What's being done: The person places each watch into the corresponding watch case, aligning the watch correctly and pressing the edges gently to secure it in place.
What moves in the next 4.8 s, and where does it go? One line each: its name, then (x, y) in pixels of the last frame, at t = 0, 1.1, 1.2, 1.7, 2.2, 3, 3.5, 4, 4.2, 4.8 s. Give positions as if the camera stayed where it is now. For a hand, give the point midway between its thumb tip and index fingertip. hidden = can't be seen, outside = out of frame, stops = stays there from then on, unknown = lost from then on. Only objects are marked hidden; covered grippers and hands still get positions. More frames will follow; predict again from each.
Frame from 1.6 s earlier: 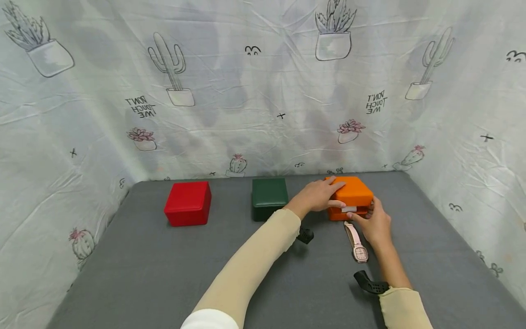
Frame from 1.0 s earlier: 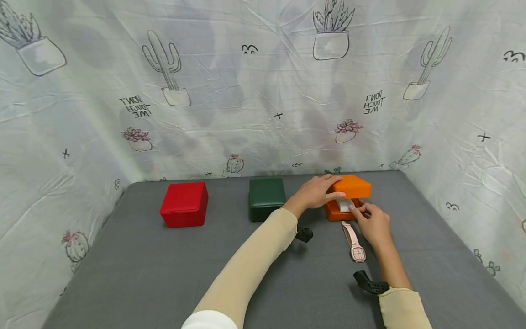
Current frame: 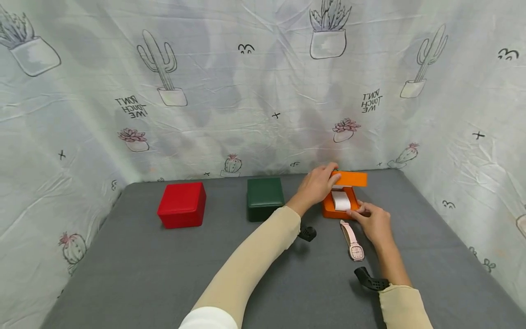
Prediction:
white watch cushion: (341, 201) (341, 201) (341, 201) (341, 201) (344, 203) (345, 197) (330, 205) (313, 216) (305, 220) (292, 228)
left hand: (340, 173) (336, 170) (338, 173) (346, 192) (343, 207) (344, 200) (331, 211) (313, 223) (306, 229) (292, 237)

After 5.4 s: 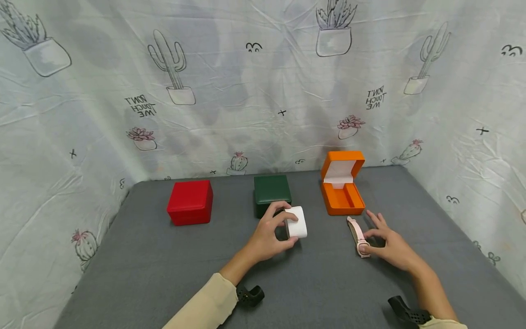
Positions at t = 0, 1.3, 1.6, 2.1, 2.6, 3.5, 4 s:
white watch cushion: (295, 223) (291, 215) (288, 207) (287, 204) (289, 206) stops
pink wristwatch: (359, 239) (319, 214) (311, 208) (304, 205) (300, 205) (293, 208) (291, 208)
left hand: (296, 232) (291, 225) (288, 217) (288, 215) (287, 217) (283, 215) (283, 214)
right hand: (361, 246) (321, 212) (308, 199) (301, 196) (298, 195) (290, 201) (289, 206)

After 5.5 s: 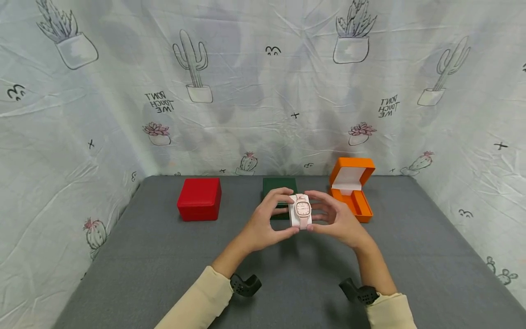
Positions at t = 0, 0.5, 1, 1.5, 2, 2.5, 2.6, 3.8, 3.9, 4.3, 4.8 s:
white watch cushion: (300, 211) (310, 215) (329, 211) (337, 206) (344, 204) (345, 203) (345, 203) (357, 203) stops
pink wristwatch: (302, 210) (315, 213) (335, 210) (343, 204) (349, 202) (350, 201) (351, 201) (362, 201) (363, 201) (361, 200) (358, 200)
left hand: (295, 218) (312, 224) (329, 219) (338, 211) (346, 208) (348, 206) (349, 207) (361, 207) stops
right hand: (305, 210) (317, 213) (345, 205) (363, 201) (363, 202) (363, 205) stops

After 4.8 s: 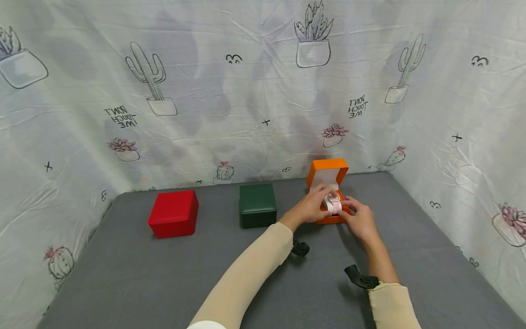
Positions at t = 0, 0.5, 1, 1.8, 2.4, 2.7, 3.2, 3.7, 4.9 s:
orange watch case: (329, 191) (328, 191) (329, 191) (331, 193) (332, 193) (332, 195) (334, 199) (333, 204) (327, 202)
left hand: (333, 206) (333, 206) (333, 207) (329, 181) (328, 178) (329, 181) (333, 186) (333, 194) (325, 214)

